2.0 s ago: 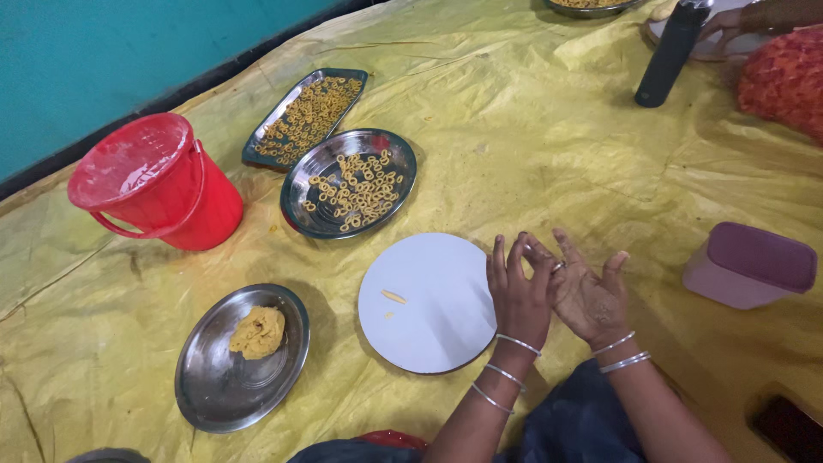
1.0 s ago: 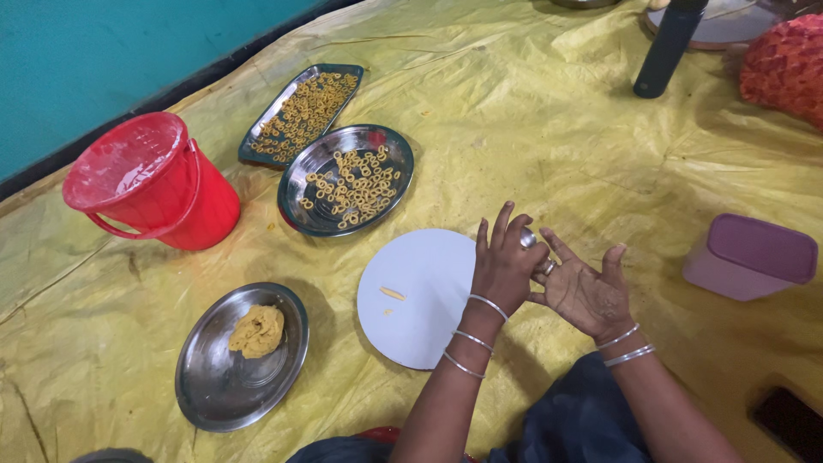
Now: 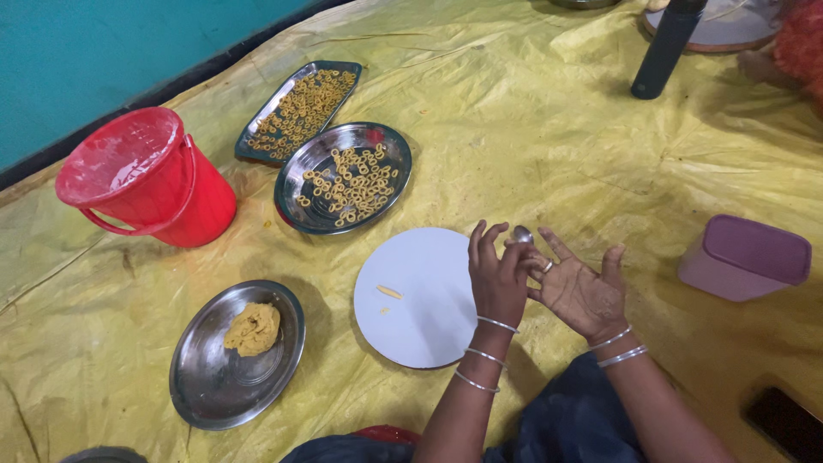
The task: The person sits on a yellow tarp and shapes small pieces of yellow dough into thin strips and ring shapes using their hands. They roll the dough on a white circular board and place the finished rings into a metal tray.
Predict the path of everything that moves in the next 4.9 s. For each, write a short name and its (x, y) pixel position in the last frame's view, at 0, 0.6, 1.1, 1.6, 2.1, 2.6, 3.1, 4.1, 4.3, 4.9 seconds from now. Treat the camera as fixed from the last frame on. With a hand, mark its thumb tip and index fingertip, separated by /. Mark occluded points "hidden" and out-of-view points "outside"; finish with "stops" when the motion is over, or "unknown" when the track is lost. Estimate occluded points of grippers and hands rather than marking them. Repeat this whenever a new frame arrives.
left hand: (525, 261)/(526, 253) (527, 267)/(513, 244) (534, 266)/(522, 245) (532, 270)/(524, 247) (540, 258)/(530, 258) (526, 261)/(530, 265) (517, 270)/(522, 277) (531, 265)/(535, 264) (530, 260)/(529, 255) (533, 261)/(536, 262)
right hand: (628, 246)/(539, 231) (621, 246)/(535, 228) (623, 248)/(540, 231) (614, 252)/(533, 232) (606, 257)/(525, 237) (557, 282)/(515, 250) (516, 301)/(511, 245) (593, 262)/(519, 246) (601, 256)/(520, 243) (591, 262)/(522, 243)

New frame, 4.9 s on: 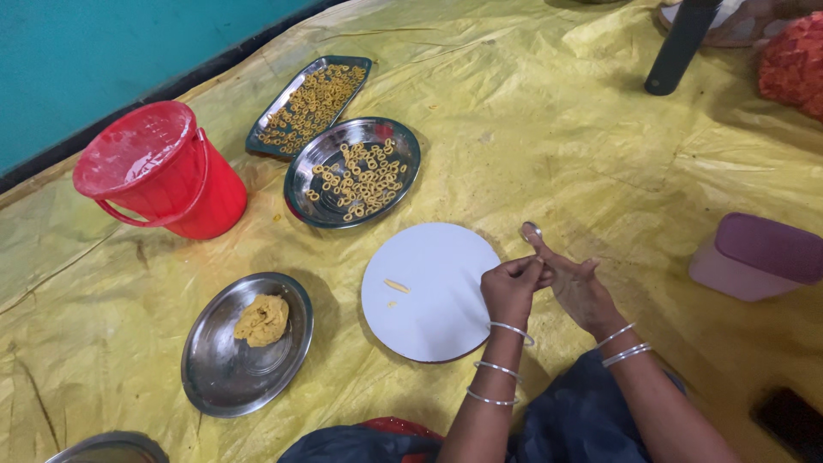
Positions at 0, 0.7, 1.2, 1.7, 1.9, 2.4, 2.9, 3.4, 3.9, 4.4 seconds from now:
left hand: (539, 258)/(543, 259) (542, 262)/(541, 260) (529, 268)/(507, 238) (519, 266)/(516, 257) (512, 274)/(512, 255) (493, 278)/(499, 264) (541, 294)/(536, 287) (528, 297)/(535, 288) (531, 293)/(538, 282) (534, 289)/(539, 282)
right hand: (598, 259)/(528, 239) (615, 248)/(526, 239) (625, 246)/(538, 228) (626, 249)/(542, 227) (630, 243)/(545, 224) (627, 243)/(539, 226) (636, 246)/(546, 225) (615, 244)/(526, 234) (627, 241)/(529, 236) (623, 247)/(527, 236)

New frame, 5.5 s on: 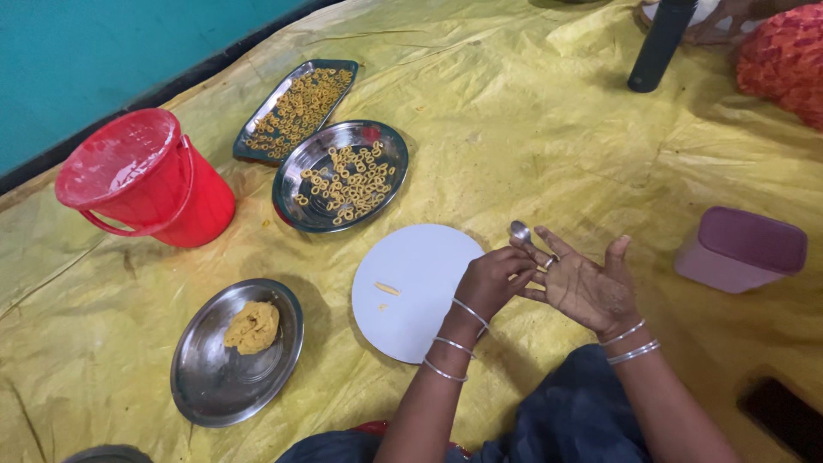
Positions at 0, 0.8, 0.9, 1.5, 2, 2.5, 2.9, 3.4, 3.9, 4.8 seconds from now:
left hand: (532, 274)/(533, 266) (526, 264)/(519, 268) (526, 264)/(518, 262) (524, 281)/(531, 273) (527, 282)/(524, 282) (521, 269)/(515, 268) (589, 311)/(586, 270) (556, 277)/(522, 246) (559, 265)/(522, 247) (532, 261)/(522, 253)
right hand: (633, 235)/(533, 230) (633, 234)/(533, 228) (636, 235)/(536, 226) (641, 238)/(538, 226) (632, 236)/(532, 227) (639, 239)/(539, 222) (638, 239)/(561, 217) (650, 240)/(561, 216) (627, 248)/(544, 218) (610, 247)/(518, 226)

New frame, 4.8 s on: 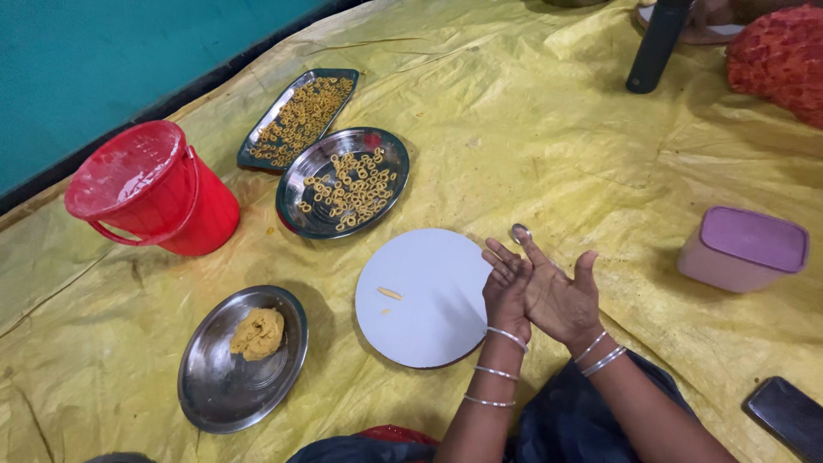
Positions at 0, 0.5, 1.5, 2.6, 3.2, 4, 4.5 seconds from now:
thin yellow dough strip: (390, 293) (390, 293) (390, 293) (390, 293) (390, 293) (388, 270) (387, 255)
left hand: (530, 264)/(521, 256) (519, 277)/(515, 262) (472, 252)/(506, 245) (450, 291)/(500, 270) (340, 314)/(345, 307) (373, 321)/(346, 292) (374, 323)/(350, 291)
right hand: (603, 249)/(514, 230) (589, 254)/(505, 238) (510, 267)/(524, 224) (485, 310)/(481, 262) (424, 332)/(422, 303) (409, 315)/(418, 283) (388, 309)/(400, 265)

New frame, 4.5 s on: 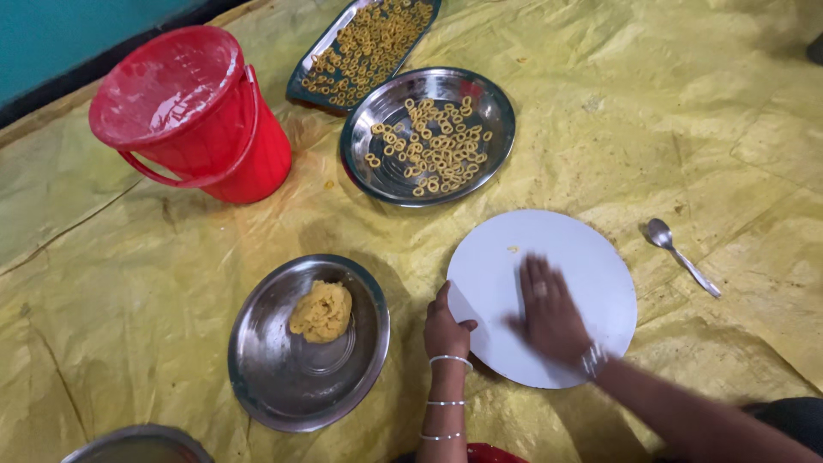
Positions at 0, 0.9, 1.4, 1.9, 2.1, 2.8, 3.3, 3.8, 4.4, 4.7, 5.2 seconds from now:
thin yellow dough strip: (513, 251) (518, 264) (518, 264) (518, 264) (504, 260) (479, 280) (436, 272) (431, 272) (436, 269) (437, 275) (442, 275)
left hand: (473, 325)/(445, 282) (471, 325)/(449, 285) (458, 325)/(445, 287) (438, 297)/(428, 285) (448, 294)/(446, 278) (463, 290)/(463, 283) (433, 284)/(432, 277) (428, 283)/(426, 277) (434, 284)/(432, 278) stops
right hand: (504, 317)/(526, 265) (551, 235)/(544, 211) (621, 284)/(652, 235) (469, 300)/(464, 277) (501, 286)/(512, 248) (545, 313)/(542, 287) (490, 247)/(514, 200) (486, 398)/(477, 351) (558, 384)/(539, 323) (557, 386)/(562, 309) (586, 409)/(555, 343)

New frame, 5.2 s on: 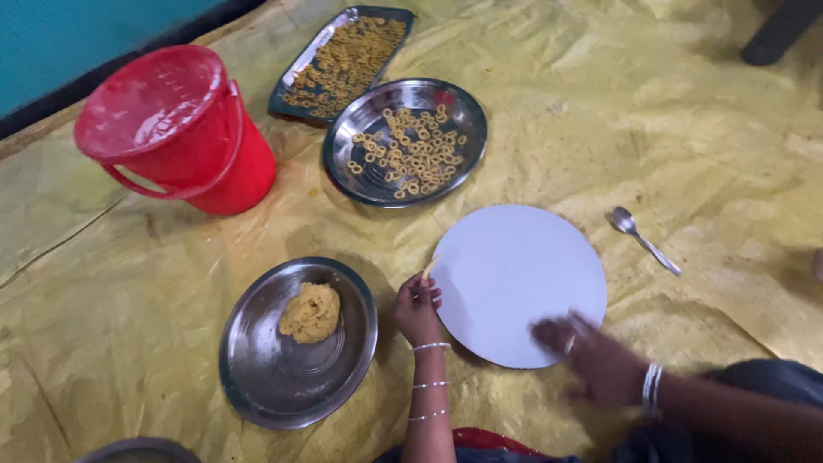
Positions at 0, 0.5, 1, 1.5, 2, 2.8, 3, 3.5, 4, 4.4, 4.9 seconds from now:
thin yellow dough strip: (428, 269) (434, 269) (429, 268) (431, 268) (426, 267) (427, 267) (430, 268) (432, 270) (431, 271) (455, 282) (494, 293)
left hand: (423, 281)/(422, 276) (427, 279)/(425, 275) (426, 279)/(426, 275) (427, 279)/(425, 274) (423, 277)/(421, 273) (425, 280)/(423, 276) (426, 279)/(424, 275) (430, 278)/(429, 275) (429, 282)/(427, 277) (451, 288)/(452, 285) (481, 308)/(483, 292)
right hand: (569, 386)/(537, 326) (568, 385)/(554, 315) (519, 332)/(531, 274) (496, 346)/(482, 296) (456, 272)/(467, 228) (479, 237)/(497, 200) (432, 288)/(430, 249) (537, 291)/(565, 247) (444, 286)/(454, 241) (540, 321)/(555, 271) (639, 299)/(538, 300)

